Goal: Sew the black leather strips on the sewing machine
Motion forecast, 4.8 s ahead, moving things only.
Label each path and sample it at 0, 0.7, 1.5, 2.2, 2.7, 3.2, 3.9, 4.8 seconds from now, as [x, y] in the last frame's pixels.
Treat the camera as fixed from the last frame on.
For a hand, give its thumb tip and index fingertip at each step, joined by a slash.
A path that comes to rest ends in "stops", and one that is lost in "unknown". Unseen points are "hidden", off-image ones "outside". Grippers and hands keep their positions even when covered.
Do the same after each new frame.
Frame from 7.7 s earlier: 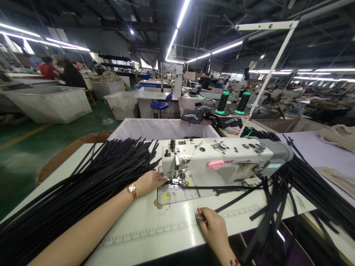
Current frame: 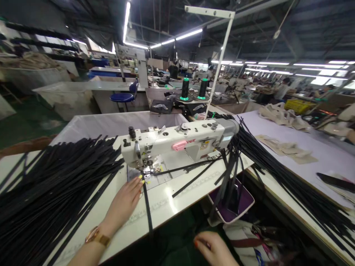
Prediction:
black leather strip: [148, 209] [145, 189] hidden hidden hidden hidden hidden hidden
black leather strip: hidden [220, 196] hidden hidden [143, 203] [145, 205] [146, 206] [144, 198]
small thread snips: hidden hidden hidden hidden [151, 205] [146, 183] [147, 183] [149, 186]
left hand: [140, 193]/[144, 182] [140, 193]/[143, 182] [139, 187]/[143, 179] [138, 187]/[144, 179] [131, 186]/[137, 177] [136, 187]/[142, 177] stops
right hand: [196, 243]/[195, 249] [215, 220]/[209, 217] unknown

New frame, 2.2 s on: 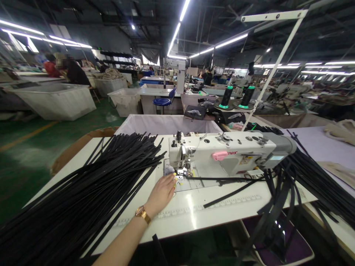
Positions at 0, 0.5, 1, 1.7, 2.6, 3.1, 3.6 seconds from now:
small thread snips: hidden [186, 209] [182, 186] [183, 186] [185, 190] [187, 198] [191, 207]

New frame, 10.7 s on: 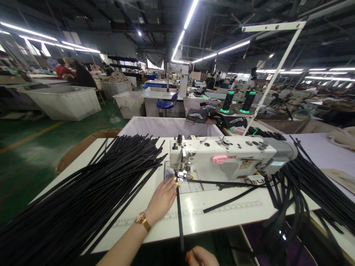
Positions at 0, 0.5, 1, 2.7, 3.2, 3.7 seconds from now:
black leather strip: [180, 216] [179, 200] [177, 188] hidden [174, 174] hidden

